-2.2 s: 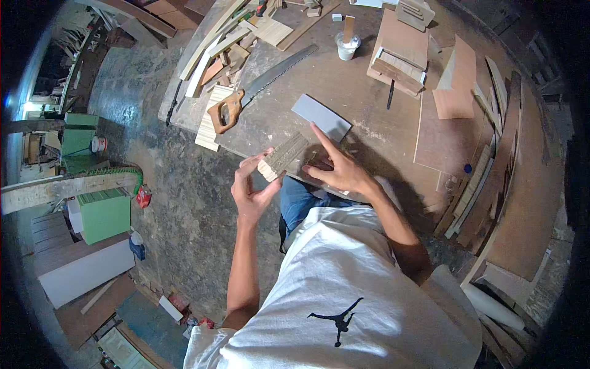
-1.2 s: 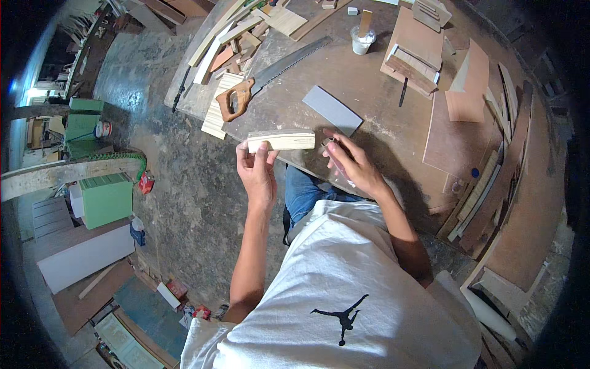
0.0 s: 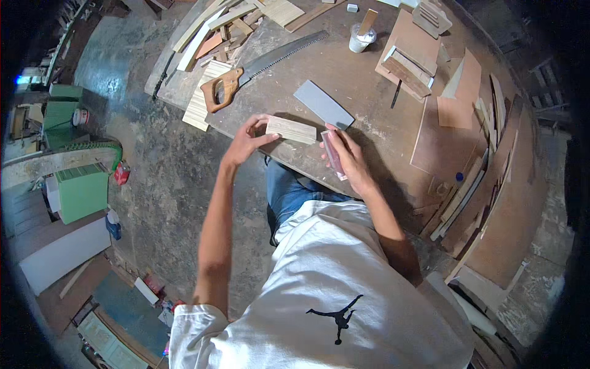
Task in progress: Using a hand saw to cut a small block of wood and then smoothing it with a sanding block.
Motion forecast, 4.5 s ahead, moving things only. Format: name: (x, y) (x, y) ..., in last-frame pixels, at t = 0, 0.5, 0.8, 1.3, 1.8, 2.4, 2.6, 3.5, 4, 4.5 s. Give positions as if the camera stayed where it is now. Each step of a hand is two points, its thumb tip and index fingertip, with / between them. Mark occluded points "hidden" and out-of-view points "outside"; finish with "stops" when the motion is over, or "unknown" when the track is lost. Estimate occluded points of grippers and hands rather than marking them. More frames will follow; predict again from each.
small pale wooden block: (291, 130) (281, 126) (280, 127) (276, 125) (282, 128) (272, 124) (282, 130) (274, 124) (278, 127) (281, 128)
maroon sanding block: (334, 155) (296, 130) (296, 133) (284, 128) (293, 136) (279, 127) (297, 139) (281, 129) (284, 132) (295, 138)
right hand: (330, 133)/(324, 128) (288, 139)/(297, 116) (287, 140)/(297, 117) (278, 137)/(283, 112) (282, 142)/(289, 116) (276, 138)/(280, 112) (287, 145)/(292, 119) (276, 138)/(279, 114) (281, 141)/(285, 116) (284, 144)/(288, 119)

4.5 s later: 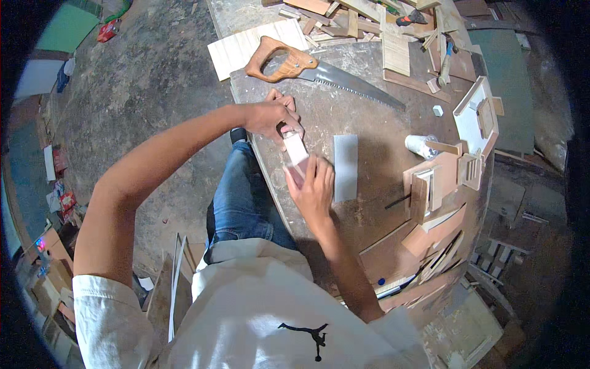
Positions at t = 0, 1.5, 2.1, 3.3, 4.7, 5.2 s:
maroon sanding block: (301, 172) (293, 145) (303, 179) (296, 158) (297, 170) (294, 153)
right hand: (285, 166)/(310, 150) (282, 158)/(307, 140) (286, 170)/(311, 154) (284, 162)/(309, 146) (283, 168)/(311, 150) (281, 153)/(308, 134)

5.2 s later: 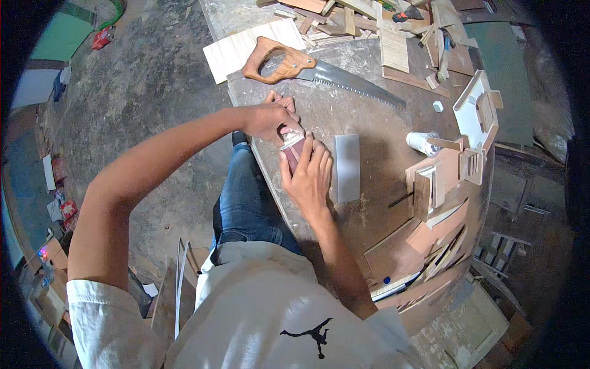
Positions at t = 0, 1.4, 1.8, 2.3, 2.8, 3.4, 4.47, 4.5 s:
small pale wooden block: (291, 139) (296, 147) (295, 150) (294, 152) hidden hidden (295, 153) (296, 152)
maroon sanding block: (296, 154) (304, 168) (296, 150) (306, 177) (297, 146) (297, 151) (306, 176) (306, 177)
left hand: (277, 148)/(298, 137) (280, 153)/(297, 140) (282, 154)/(296, 139) (279, 153)/(283, 136) (278, 150)/(290, 138) (277, 150)/(297, 140) (277, 149)/(291, 140) (278, 150)/(290, 141)
right hand: (282, 155)/(310, 134) (287, 165)/(311, 148) (286, 158)/(309, 138) (290, 174)/(315, 156) (285, 155)/(311, 134) (287, 160)/(310, 140) (287, 168)/(311, 147) (289, 172)/(312, 150)

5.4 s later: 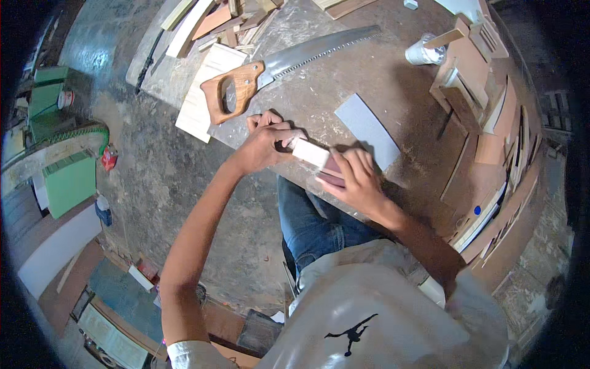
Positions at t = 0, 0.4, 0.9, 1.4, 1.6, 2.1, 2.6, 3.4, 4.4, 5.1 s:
small pale wooden block: (311, 153) (310, 153) (309, 153) (301, 145) (298, 142) (308, 153) (302, 146) hidden (279, 141) (286, 146)
maroon sanding block: (336, 170) (302, 149) (333, 170) (307, 156) (310, 154) (328, 168) (315, 157) (301, 145) (407, 173) (390, 180)
left hand: (292, 162)/(302, 140) (292, 161)/(300, 138) (294, 162)/(303, 138) (290, 161)/(301, 137) (293, 160)/(302, 137) (294, 160)/(299, 142) (293, 159)/(302, 138) (295, 157)/(302, 133) (289, 157)/(269, 135) (289, 157)/(267, 139)
right hand: (315, 178)/(327, 148) (301, 169)/(308, 136) (313, 176)/(325, 144) (302, 171)/(313, 138) (298, 166)/(309, 133) (310, 175)/(319, 143) (308, 172)/(319, 140) (299, 158)/(306, 128) (385, 163)/(403, 151) (368, 173)/(386, 155)

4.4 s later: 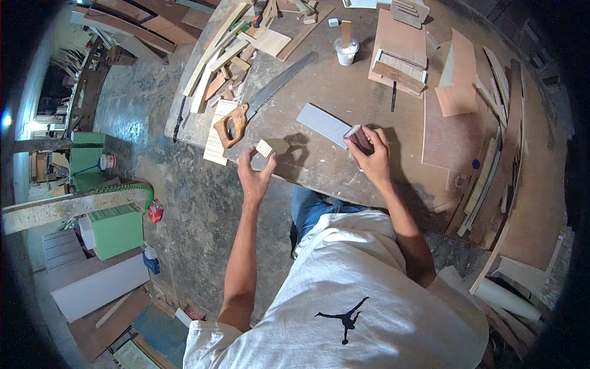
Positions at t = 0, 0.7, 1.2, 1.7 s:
small pale wooden block: (265, 149) (272, 154) (275, 153) (283, 160)
maroon sanding block: (360, 141) (348, 151) (351, 149) (358, 156)
left hand: (274, 159)/(257, 147) (276, 160)/(258, 151) (261, 156)/(257, 152) (289, 168)/(269, 156)
right hand: (347, 144)/(360, 130) (336, 157)/(348, 139) (341, 160)/(348, 134) (302, 178)/(289, 145)

